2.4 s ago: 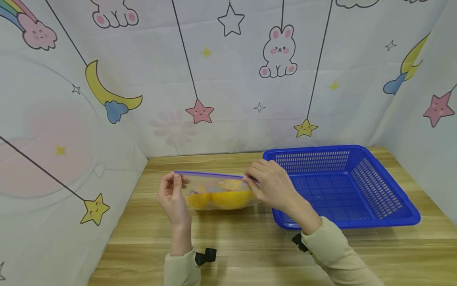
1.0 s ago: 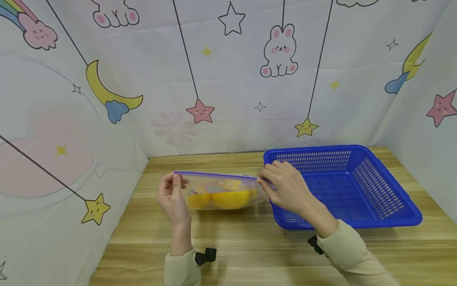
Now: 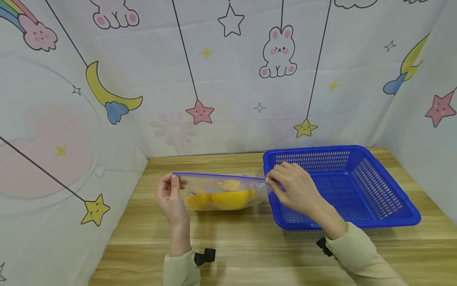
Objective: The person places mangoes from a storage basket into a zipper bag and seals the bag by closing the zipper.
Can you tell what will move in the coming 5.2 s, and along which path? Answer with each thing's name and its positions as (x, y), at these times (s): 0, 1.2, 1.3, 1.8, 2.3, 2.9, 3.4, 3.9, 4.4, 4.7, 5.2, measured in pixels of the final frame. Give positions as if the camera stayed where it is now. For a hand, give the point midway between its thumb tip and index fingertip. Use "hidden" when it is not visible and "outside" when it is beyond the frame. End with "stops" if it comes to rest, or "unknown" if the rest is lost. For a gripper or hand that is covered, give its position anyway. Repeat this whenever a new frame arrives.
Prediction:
left hand: (175, 174) (173, 174) (173, 174) (177, 173) (178, 172) (176, 173) (180, 174) (187, 179) (203, 185) (209, 189) (209, 195)
right hand: (263, 180) (270, 180) (270, 180) (260, 180) (232, 178) (225, 182) (226, 185) (232, 185) (234, 189) (237, 191) (237, 192)

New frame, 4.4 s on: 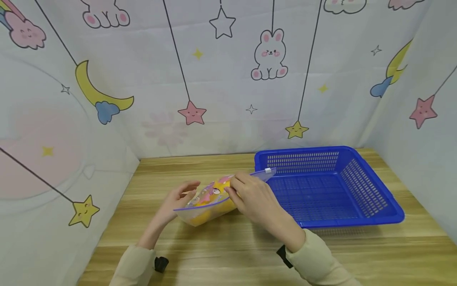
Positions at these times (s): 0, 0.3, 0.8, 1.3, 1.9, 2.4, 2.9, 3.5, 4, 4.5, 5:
printed zipper bag of mangoes: (214, 201) (214, 201) (215, 202) (212, 203) (207, 205) (204, 205) (202, 206) (202, 207) stops
left hand: (195, 186) (201, 190) (201, 196) (196, 201) (192, 207) (189, 211) (189, 217) (195, 224) (207, 230) (217, 231) (226, 228)
right hand: (226, 189) (228, 191) (228, 192) (227, 195) (222, 192) (222, 188) (221, 184) (214, 178) (211, 177) (203, 175) (194, 179)

